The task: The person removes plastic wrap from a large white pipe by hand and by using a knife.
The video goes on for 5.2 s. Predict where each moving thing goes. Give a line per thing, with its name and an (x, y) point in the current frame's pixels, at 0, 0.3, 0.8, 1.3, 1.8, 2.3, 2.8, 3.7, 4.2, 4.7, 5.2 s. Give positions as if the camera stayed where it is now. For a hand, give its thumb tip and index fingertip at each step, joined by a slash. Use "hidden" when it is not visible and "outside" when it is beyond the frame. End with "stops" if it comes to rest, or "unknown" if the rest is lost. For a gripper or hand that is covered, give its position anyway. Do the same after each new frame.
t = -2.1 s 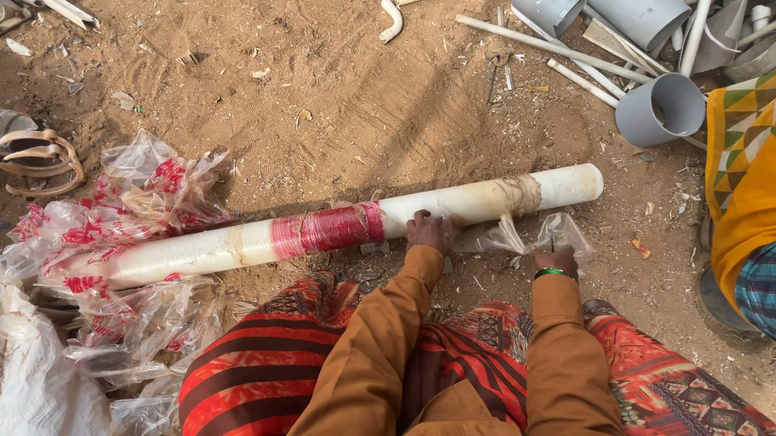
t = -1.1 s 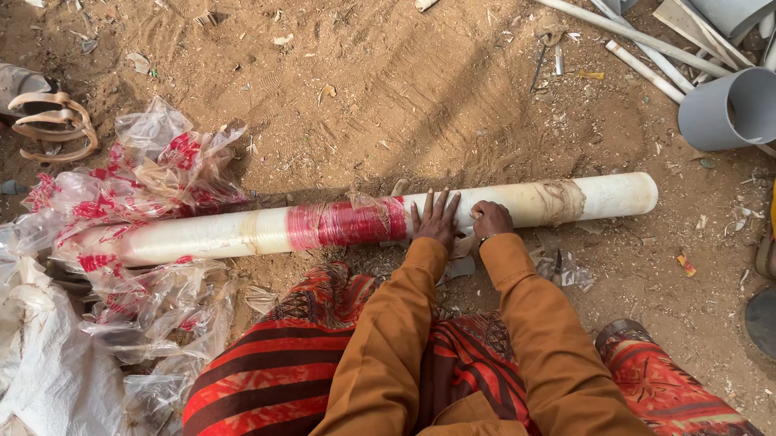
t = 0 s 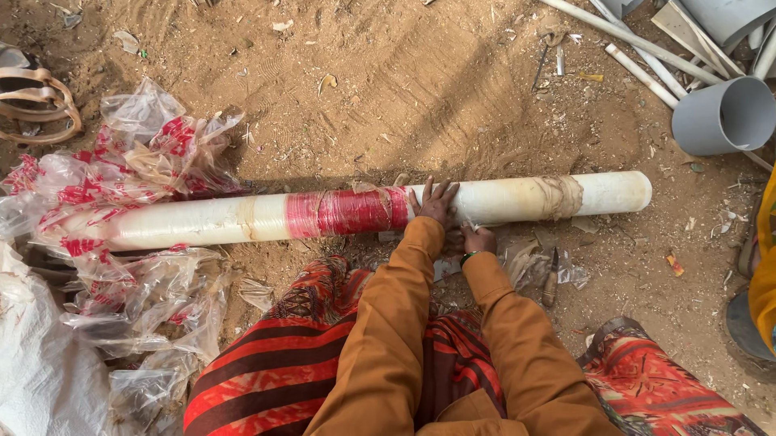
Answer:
large white pipe with red band: (358, 211) (352, 211) (351, 213) (353, 211) (357, 208) (362, 202) (359, 204) (334, 200) (330, 211) (345, 232) (345, 232)
crumpled clear plastic wrap: (515, 259) (478, 237) (483, 240) (475, 251) (489, 226) (504, 261) (515, 269) (621, 271) (610, 261) (602, 271) (616, 242)
left hand: (453, 213)/(458, 186) (462, 214)/(459, 184) (462, 205)/(457, 183) (462, 204)/(458, 183) (458, 194)/(451, 177) (459, 212)/(457, 186) (439, 219)/(451, 178) (455, 193)/(466, 177) (472, 194)/(467, 193) (608, 284)/(595, 225) (617, 244)/(611, 220)
right hand: (463, 224)/(461, 232) (480, 242)/(484, 247) (491, 233)/(495, 223) (464, 228)/(467, 214) (477, 231)/(472, 227) (482, 182)/(475, 181) (488, 213)/(482, 212) (663, 299)/(660, 286) (658, 276)/(664, 261) (627, 274)/(612, 265) (683, 289)/(727, 237)

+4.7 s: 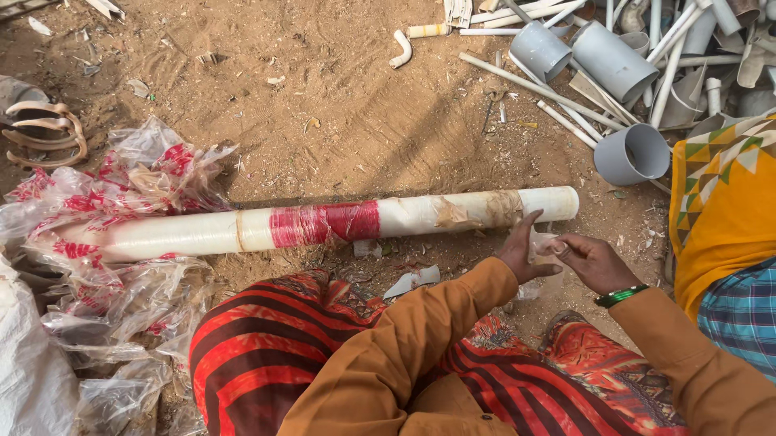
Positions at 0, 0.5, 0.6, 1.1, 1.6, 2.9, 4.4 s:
large white pipe with red band: (318, 224) (318, 224) (318, 224) (318, 224) (354, 233) (345, 226) (339, 229)
crumpled clear plastic wrap: (542, 251) (544, 216) (549, 214) (506, 234) (302, 187) hidden hidden
left hand: (549, 263)/(534, 215) (544, 215)/(540, 200) (552, 208)/(550, 193) (512, 264)/(492, 216) (317, 217)/(282, 208) (412, 215)/(416, 206) (429, 224)/(431, 194)
right hand: (559, 247)/(549, 245) (594, 245)/(621, 207) (549, 273)/(561, 223) (541, 231)/(545, 209) (535, 247)/(534, 230) (464, 220)/(475, 192) (438, 214)/(440, 210)

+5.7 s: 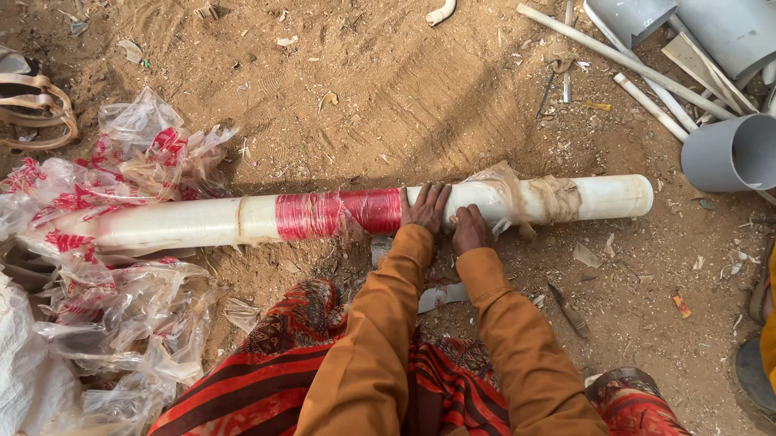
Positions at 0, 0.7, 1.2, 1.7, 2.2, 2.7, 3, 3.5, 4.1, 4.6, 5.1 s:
large white pipe with red band: (354, 212) (352, 211) (358, 206) (373, 192) (374, 196) (372, 194) (354, 200) (352, 213) (357, 213) (366, 186) (354, 190)
thin strip of clear plastic wrap: hidden hidden hidden hidden hidden (446, 213) (446, 231) (452, 249) (438, 199) (404, 208) (440, 228)
left hand: (446, 220)/(447, 182) (450, 221)/(455, 217) (456, 214)/(450, 211) (461, 285)/(458, 280) (431, 196)/(439, 168) (426, 208)/(433, 162) (427, 192)/(432, 163) (435, 234)/(436, 179) (423, 196)/(433, 200) (399, 216)/(405, 222) (398, 204)/(412, 208)
right hand: (456, 219)/(459, 220) (476, 220)/(486, 202) (462, 192)/(469, 175) (461, 159)/(463, 153) (451, 190)/(465, 164) (453, 194)/(457, 196) (449, 224)/(447, 230) (454, 241)/(452, 247) (463, 203)/(471, 184) (453, 154)/(454, 147) (429, 211)/(427, 197)

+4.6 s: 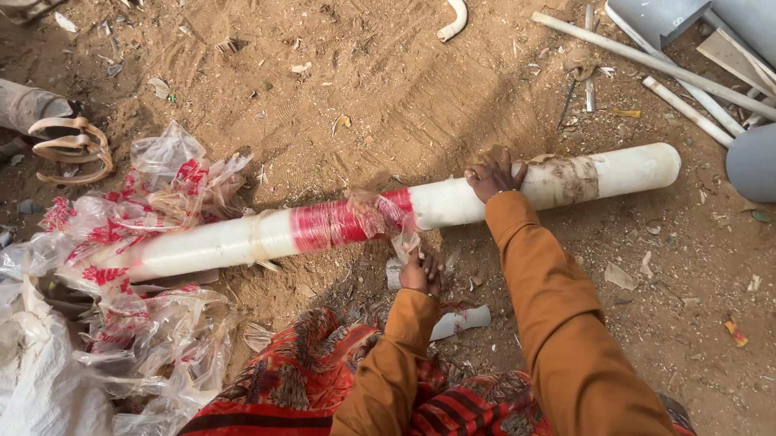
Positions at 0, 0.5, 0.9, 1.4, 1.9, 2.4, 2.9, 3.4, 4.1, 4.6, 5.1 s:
large white pipe with red band: (378, 214) (365, 220) (378, 219) (386, 216) (362, 249) (380, 242) (399, 241) (400, 237) (387, 247) (392, 246) (422, 263)
small knife: (599, 338) (599, 338) (599, 338) (599, 338) (599, 338) hidden hidden hidden (597, 326) (579, 299) (514, 257)
thin strip of clear plastic wrap: (407, 246) (442, 271) (503, 280) (505, 279) (505, 279) (505, 279) (505, 279) (505, 279) (505, 279) hidden hidden
strip of brown tape: hidden hidden hidden hidden (518, 203) (526, 218) (486, 203) (456, 209) (472, 203) (438, 203) (501, 249)
left hand: (412, 244)/(419, 250) (410, 233)/(425, 235) (418, 242)/(410, 249) (437, 207)/(429, 207) (477, 248)/(460, 205) (505, 237)/(503, 205) (449, 210)/(454, 215) (431, 236)/(433, 237) (457, 218)/(432, 209) (413, 218)/(413, 214) (449, 250)/(437, 240)
right hand: (466, 178)/(467, 169) (439, 241)/(438, 227) (506, 230)/(512, 223) (529, 162)/(532, 157) (556, 229)/(555, 231) (525, 279)/(527, 275) (507, 250)/(513, 204) (500, 237)/(505, 202) (597, 325)/(605, 317) (562, 301)/(565, 285) (495, 258)/(504, 243)

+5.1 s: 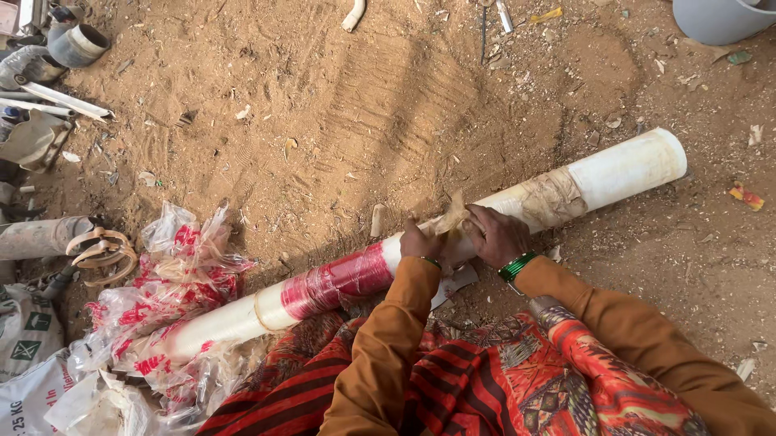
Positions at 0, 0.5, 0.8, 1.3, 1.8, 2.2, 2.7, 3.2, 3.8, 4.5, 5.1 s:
large white pipe with red band: (406, 252) (402, 252) (400, 248) (411, 253) (408, 235) (405, 245) (412, 241) (407, 243) (411, 248) (404, 255) (389, 234)
small knife: (470, 219) (445, 182) (443, 167) (454, 185) (443, 208) (444, 213) (441, 228) (440, 238) (449, 250) (467, 251) (454, 227)
strip of brown tape: (450, 217) (415, 230) (414, 239) (427, 257) (410, 212) (428, 244) (432, 246) (431, 251) (436, 253) (440, 235) (418, 204)
left hand: (435, 228)/(421, 223) (432, 244)/(426, 243) (421, 256)/(427, 247) (419, 264)/(420, 261) (408, 218)/(415, 224) (428, 244)/(429, 236) (433, 242)/(435, 242) (427, 248)/(428, 242) (433, 252)/(435, 246) (433, 236)/(436, 231) (412, 205)/(421, 206)
right hand: (467, 224)/(473, 204) (453, 195)/(449, 176) (454, 182)/(449, 164) (456, 196)/(458, 179) (453, 214)/(453, 208) (448, 215)/(450, 207) (447, 231)/(450, 225) (451, 237)/(450, 232) (466, 246)/(461, 244) (477, 251)/(474, 248) (450, 240)/(452, 216)

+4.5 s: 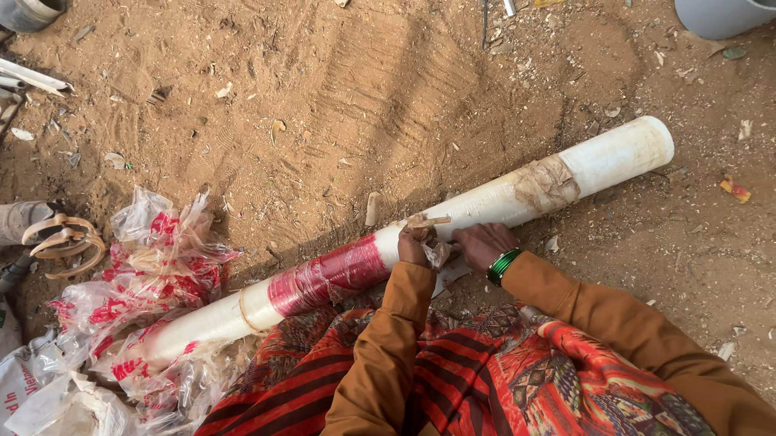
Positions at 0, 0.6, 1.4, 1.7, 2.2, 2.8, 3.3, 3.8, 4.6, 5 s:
large white pipe with red band: (390, 248) (374, 227) (395, 239) (391, 235) (392, 209) (398, 235) (395, 214) (375, 198) (370, 226) (370, 216)
small knife: (453, 243) (441, 220) (480, 269) (449, 239) (443, 239) (434, 238) (429, 208) hidden hidden hidden
strip of brown tape: (427, 228) (405, 196) (327, 180) (309, 221) (309, 221) (309, 221) (309, 221) hidden hidden hidden
wide sheet of clear plastic wrap: hidden hidden hidden hidden hidden hidden hidden (470, 216) (451, 233) (469, 254)
left hand: (419, 228)/(422, 223) (398, 196)/(407, 197) (350, 194)/(339, 192) (368, 234)/(351, 204) (405, 226)/(397, 179) (394, 236)/(396, 202) (408, 224)/(399, 186) (392, 199)/(390, 160) (399, 181)/(389, 153) (422, 202)/(428, 170)
right hand: (463, 244)/(460, 240) (437, 233)/(439, 209) (467, 260)/(473, 265) (458, 231)/(452, 223) (440, 227)/(431, 223) (442, 236)/(436, 224) (428, 203)/(429, 195) (500, 251)/(506, 240) (455, 252)/(466, 264) (475, 287)/(481, 297)

